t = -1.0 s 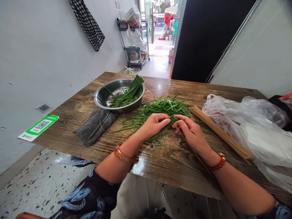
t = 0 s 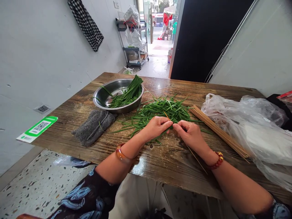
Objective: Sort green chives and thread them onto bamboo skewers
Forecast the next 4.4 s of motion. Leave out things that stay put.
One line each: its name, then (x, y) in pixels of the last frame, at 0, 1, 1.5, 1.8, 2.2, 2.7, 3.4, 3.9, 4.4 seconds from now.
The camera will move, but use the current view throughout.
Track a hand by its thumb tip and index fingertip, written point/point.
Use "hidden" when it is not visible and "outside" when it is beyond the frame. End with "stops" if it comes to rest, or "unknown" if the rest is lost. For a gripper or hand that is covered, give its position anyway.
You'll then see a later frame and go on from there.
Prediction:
bamboo skewer: (186, 144) (195, 158) (196, 189) (191, 180) (190, 182) (188, 179) (192, 197) (191, 192) (190, 189)
small bunch of green chives: (156, 135) (165, 133) (167, 149) (165, 147) (164, 148) (164, 149) (167, 162) stops
left hand: (174, 123)/(169, 132) (165, 118)/(168, 120) (168, 127)/(173, 124) (167, 124)/(170, 121) (166, 125)/(167, 123) (162, 131)/(165, 127) (164, 139)/(166, 138) (170, 140)/(172, 141) (171, 143)/(174, 141)
right hand: (174, 124)/(176, 132) (179, 123)/(176, 124) (183, 142)/(181, 138) (180, 140)/(179, 134) (180, 140)/(177, 135) (181, 141)/(177, 136) (182, 154)/(177, 147) (178, 154)/(174, 146) (179, 153)/(175, 143)

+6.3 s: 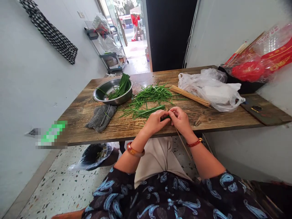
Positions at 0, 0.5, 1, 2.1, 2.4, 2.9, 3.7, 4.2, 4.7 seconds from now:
bamboo skewer: (181, 139) (182, 139) (177, 134) stops
small bunch of green chives: (163, 119) (159, 125) (159, 120) (158, 122) stops
left hand: (168, 118)/(168, 116) (160, 116)/(161, 115) (160, 106)/(162, 107) (162, 108)/(163, 107) (162, 108)/(163, 107) (161, 108)/(163, 108) stops
right hand: (169, 112)/(169, 113) (169, 114)/(169, 116) (168, 111)/(165, 110) (166, 113)/(165, 108) (167, 113)/(165, 108) (167, 113)/(166, 108) (167, 113)/(165, 109) (167, 113)/(165, 109) (167, 113)/(169, 103)

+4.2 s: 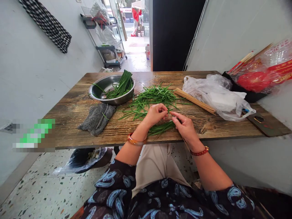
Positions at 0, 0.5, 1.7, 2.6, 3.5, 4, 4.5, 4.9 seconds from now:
left hand: (167, 113)/(167, 112) (167, 114)/(168, 114) (163, 115)/(163, 116) (165, 112)/(166, 114) (167, 115)/(168, 115) (164, 108)/(165, 110) (158, 112)/(159, 112) (159, 109)/(161, 110)
right hand: (173, 118)/(170, 113) (173, 118)/(175, 107) (172, 119)/(171, 117) (171, 119)/(169, 115) (172, 118)/(174, 108) (172, 118)/(171, 116) stops

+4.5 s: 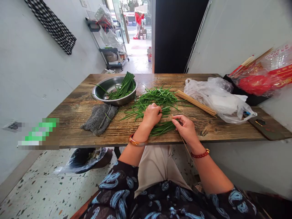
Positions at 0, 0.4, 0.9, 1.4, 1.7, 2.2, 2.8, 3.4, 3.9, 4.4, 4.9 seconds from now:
left hand: (160, 113)/(161, 113) (161, 111)/(163, 112) (165, 111)/(166, 113) (165, 112)/(167, 112) (166, 112)/(168, 112) (166, 112)/(166, 114) (166, 115)/(167, 115) (167, 113)/(166, 112) (167, 115)/(167, 115) (166, 115)/(168, 113) (164, 113)/(166, 113)
right hand: (173, 120)/(172, 119) (173, 120)/(172, 119) (174, 119)/(174, 112) stops

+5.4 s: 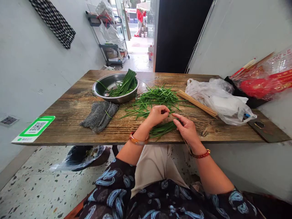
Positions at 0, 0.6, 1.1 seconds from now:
right hand: (174, 120)/(172, 115) (174, 120)/(174, 112) (175, 120)/(175, 110)

